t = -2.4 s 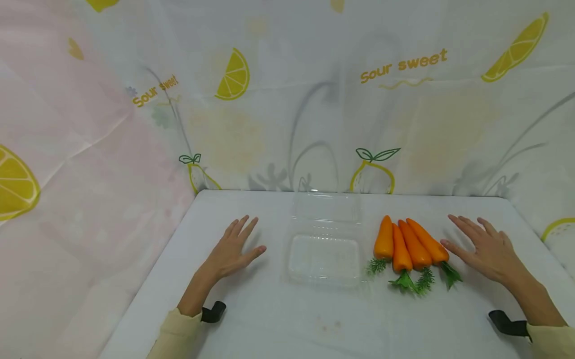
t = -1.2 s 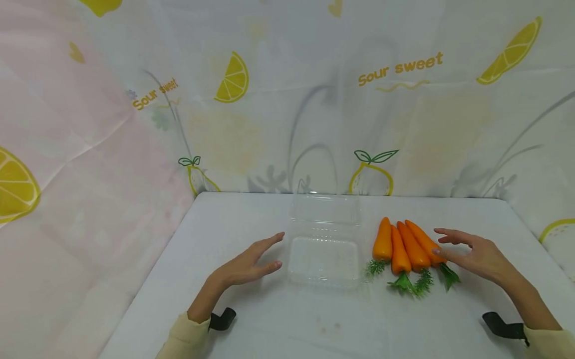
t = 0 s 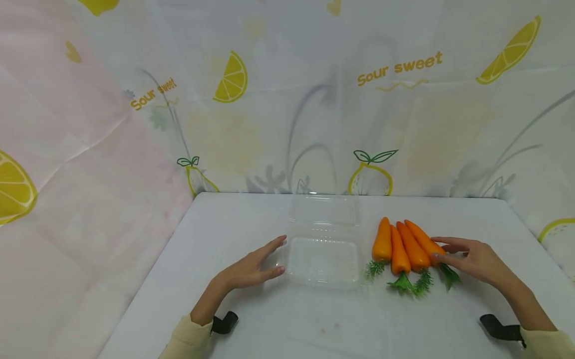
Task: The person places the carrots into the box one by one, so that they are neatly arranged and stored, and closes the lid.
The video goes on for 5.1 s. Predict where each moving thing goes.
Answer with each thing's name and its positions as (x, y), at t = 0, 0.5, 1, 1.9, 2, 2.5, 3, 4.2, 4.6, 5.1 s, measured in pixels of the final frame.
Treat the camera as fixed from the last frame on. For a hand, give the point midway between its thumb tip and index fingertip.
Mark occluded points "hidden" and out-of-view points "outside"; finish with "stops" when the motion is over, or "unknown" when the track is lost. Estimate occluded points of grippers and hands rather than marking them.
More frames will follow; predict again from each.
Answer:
orange carrot with broad leaves: (427, 244) (430, 244) (436, 242) (443, 240) (443, 240) (446, 240) (453, 250) (459, 257) (457, 257) (454, 255)
right hand: (429, 251) (435, 250) (442, 245) (453, 240) (454, 240) (457, 240) (458, 242) (455, 244) (453, 242) (450, 241)

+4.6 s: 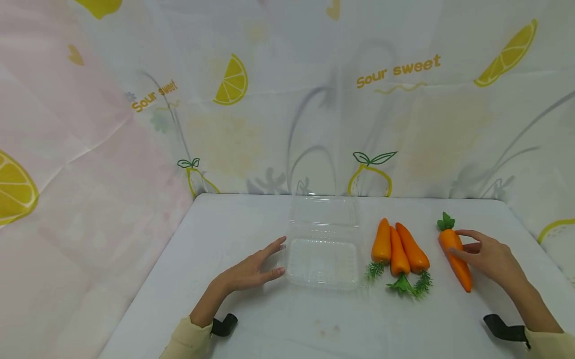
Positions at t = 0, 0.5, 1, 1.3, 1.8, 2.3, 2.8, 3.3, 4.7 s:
orange carrot with broad leaves: (456, 258) (453, 256) (450, 253) (444, 250) (425, 249) (405, 249) (386, 246) (360, 247) (320, 268)
right hand: (452, 243) (449, 242) (446, 239) (437, 236) (417, 235) (396, 234) (374, 234) (347, 237) (312, 268)

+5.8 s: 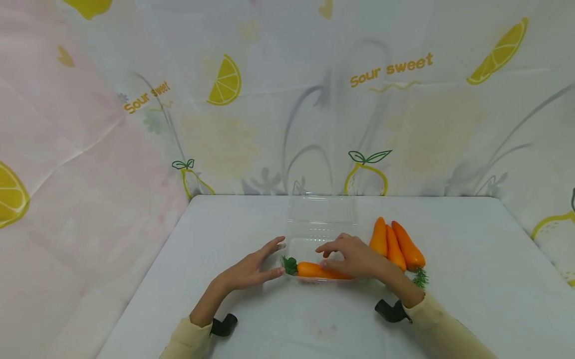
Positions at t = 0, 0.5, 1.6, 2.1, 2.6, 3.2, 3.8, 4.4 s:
orange carrot with feathery leaves: (409, 247) (409, 247) (409, 247) (409, 247) (407, 246) (407, 246) (413, 246) (420, 244)
right hand: (314, 262) (339, 243) (388, 236) (397, 244) (401, 250) (406, 250) (417, 250) (426, 246)

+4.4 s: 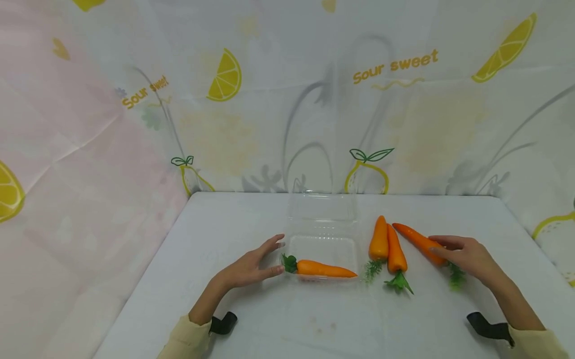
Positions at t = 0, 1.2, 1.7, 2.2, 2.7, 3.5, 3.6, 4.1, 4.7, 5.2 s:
orange carrot with feathery leaves: (422, 244) (428, 243) (430, 250) (435, 250) (434, 250) (430, 250) (429, 251) (431, 248) (414, 241) (393, 236)
right hand: (428, 245) (433, 243) (437, 243) (439, 247) (435, 234) (429, 238) (427, 238) (423, 235) (408, 227) (384, 224)

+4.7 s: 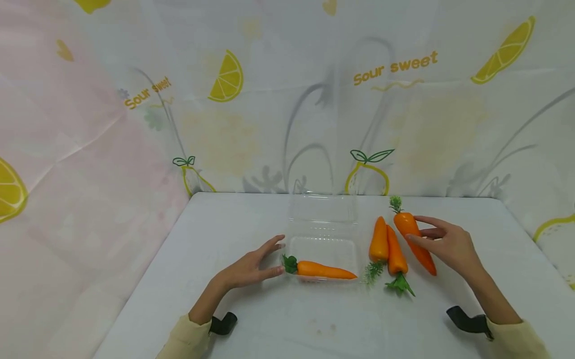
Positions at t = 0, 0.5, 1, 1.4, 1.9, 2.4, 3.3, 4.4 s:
orange carrot with feathery leaves: (414, 241) (393, 237) (373, 235) (357, 235) (342, 237) (332, 242) (322, 254) (323, 256)
right hand: (409, 228) (384, 225) (362, 224) (346, 226) (331, 229) (320, 236) (312, 254) (318, 252)

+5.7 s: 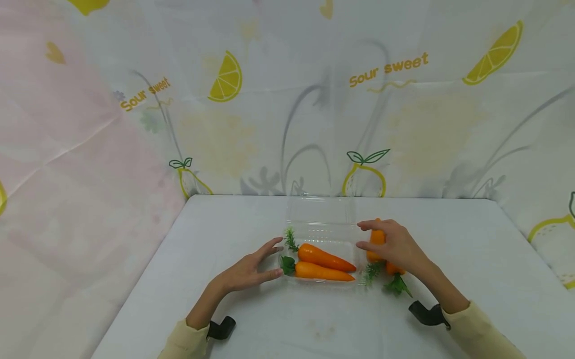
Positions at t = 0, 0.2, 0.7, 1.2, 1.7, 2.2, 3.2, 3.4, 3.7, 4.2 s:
orange carrot with broad leaves: (394, 267) (394, 267) (394, 267) (394, 267) (395, 252) (400, 254) (419, 244) (426, 251) (428, 254) (435, 260)
right hand: (353, 239) (358, 240) (371, 244) (380, 251) (383, 255) (390, 255) (419, 252) (430, 254) stops

